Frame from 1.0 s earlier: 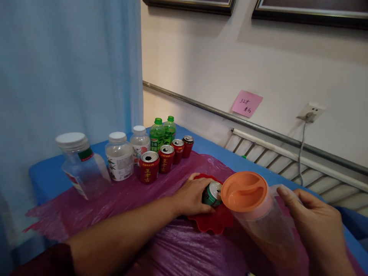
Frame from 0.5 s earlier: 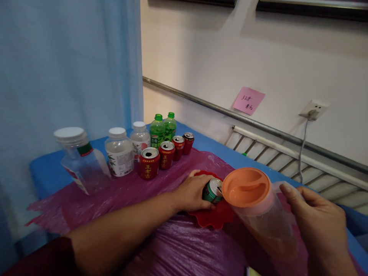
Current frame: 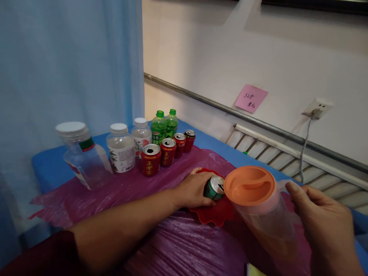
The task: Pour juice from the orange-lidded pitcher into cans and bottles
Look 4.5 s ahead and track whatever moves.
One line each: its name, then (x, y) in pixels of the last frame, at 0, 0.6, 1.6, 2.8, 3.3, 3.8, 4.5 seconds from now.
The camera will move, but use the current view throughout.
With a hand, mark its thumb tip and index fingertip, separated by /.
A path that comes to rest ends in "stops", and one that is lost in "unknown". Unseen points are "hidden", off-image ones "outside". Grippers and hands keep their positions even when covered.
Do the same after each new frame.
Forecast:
right hand: (286, 185)/(296, 205) (284, 187)/(288, 199) unknown

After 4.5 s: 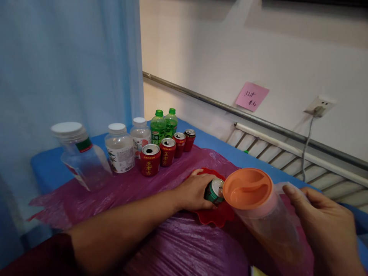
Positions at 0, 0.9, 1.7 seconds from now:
clear pitcher with orange lid: (264, 215) (268, 194) (265, 187)
left hand: (216, 213)/(220, 189) (214, 207)/(222, 182) (212, 200)/(219, 178)
right hand: (283, 188)/(290, 204) (312, 180)/(313, 200) (310, 177)/(299, 189)

